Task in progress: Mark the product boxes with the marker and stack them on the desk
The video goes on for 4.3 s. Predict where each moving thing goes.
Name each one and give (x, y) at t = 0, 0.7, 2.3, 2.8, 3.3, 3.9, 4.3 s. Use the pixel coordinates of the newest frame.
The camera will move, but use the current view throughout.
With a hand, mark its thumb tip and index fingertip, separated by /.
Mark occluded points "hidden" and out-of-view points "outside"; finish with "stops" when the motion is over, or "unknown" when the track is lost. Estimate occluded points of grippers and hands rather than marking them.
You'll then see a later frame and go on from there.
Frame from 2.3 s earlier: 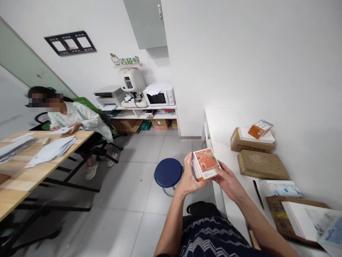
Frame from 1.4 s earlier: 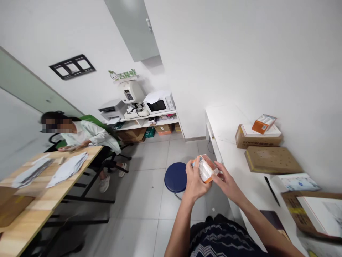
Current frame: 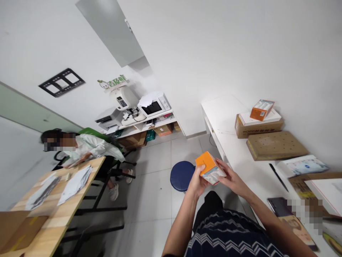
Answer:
orange and teal product box: (209, 168) (222, 171) (210, 171) (204, 165) (205, 165) (210, 173) (210, 173)
black marker pen: (278, 177) (278, 177) (278, 177) (278, 171) (278, 164) (256, 194) (264, 188)
left hand: (205, 165)/(209, 164) (219, 170)/(213, 157) (208, 175)/(197, 158) (201, 167)/(196, 156) (202, 168)/(194, 157) (214, 179)/(195, 161) (218, 187)/(192, 163)
right hand: (218, 177)/(216, 161) (232, 167)/(220, 172) (253, 175)/(251, 175) unknown

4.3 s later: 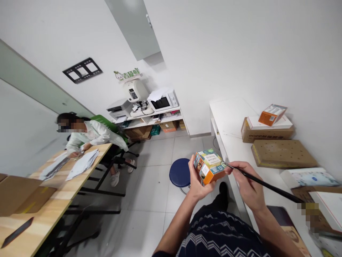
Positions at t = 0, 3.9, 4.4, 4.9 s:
smartphone: (279, 217) (219, 189) (219, 189) (221, 187)
right hand: (233, 168)/(228, 165) (221, 174)/(206, 178) (223, 173)/(208, 177) (223, 173)/(209, 175)

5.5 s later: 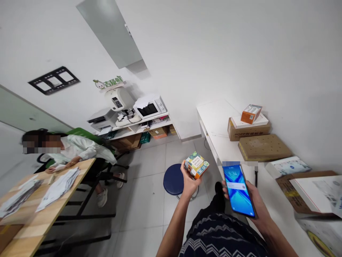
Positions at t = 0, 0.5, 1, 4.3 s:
orange and teal product box: (196, 166) (202, 164) (221, 180) (278, 152)
orange and teal product box: (251, 114) (251, 114) (251, 114) (196, 199)
smartphone: (238, 190) (262, 215) hidden (261, 229)
left hand: (202, 176)/(186, 161) (207, 176)/(190, 159) (222, 193)/(210, 169) (214, 218)/(183, 175)
right hand: (241, 178)/(228, 179) (263, 223)/(266, 211) (244, 194)/(246, 184) (209, 181)/(204, 174)

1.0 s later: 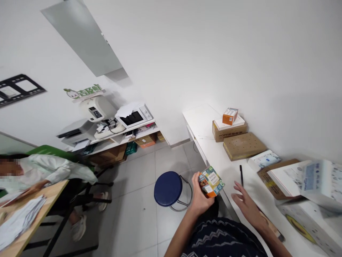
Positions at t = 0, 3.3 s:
orange and teal product box: (211, 182) (253, 150)
orange and teal product box: (230, 116) (184, 209)
left hand: (213, 196)/(199, 173) (206, 224)/(172, 184)
right hand: (233, 193)/(234, 183) (198, 186)/(193, 179)

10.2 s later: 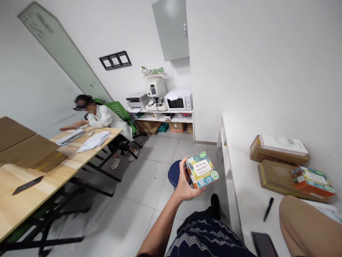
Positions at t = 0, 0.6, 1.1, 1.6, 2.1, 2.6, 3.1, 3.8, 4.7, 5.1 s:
orange and teal product box: (201, 171) (203, 171) (206, 174) (217, 181) (217, 185) (220, 181) (221, 180) (207, 173) (216, 175) (220, 180)
left hand: (204, 188)/(189, 159) (205, 190)/(189, 159) (208, 189)/(198, 159) (212, 190)/(204, 161) (213, 194)/(208, 170) (210, 200)/(202, 162) (220, 202)/(209, 161) unknown

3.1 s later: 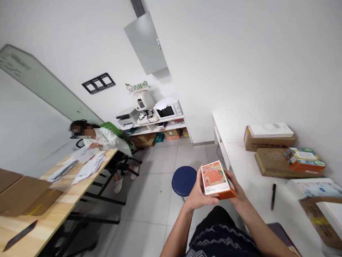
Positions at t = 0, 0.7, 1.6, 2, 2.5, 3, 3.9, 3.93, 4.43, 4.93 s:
orange and teal product box: (217, 180) (203, 176) (213, 176) (218, 179) (218, 181) (212, 179) (215, 175) (215, 175) (215, 175) (219, 180)
black marker pen: (273, 196) (273, 196) (273, 196) (273, 196) (273, 196) (273, 196) (275, 193) (274, 192) (289, 191) (252, 193)
right hand: (223, 168)/(215, 173) (213, 175)/(207, 169) (220, 174)/(209, 177) (218, 183)/(221, 166) (226, 180)/(225, 167) (229, 181)/(224, 171) (267, 194)/(270, 195) (265, 193)/(268, 194) (260, 179)/(257, 178) (228, 186)/(234, 165)

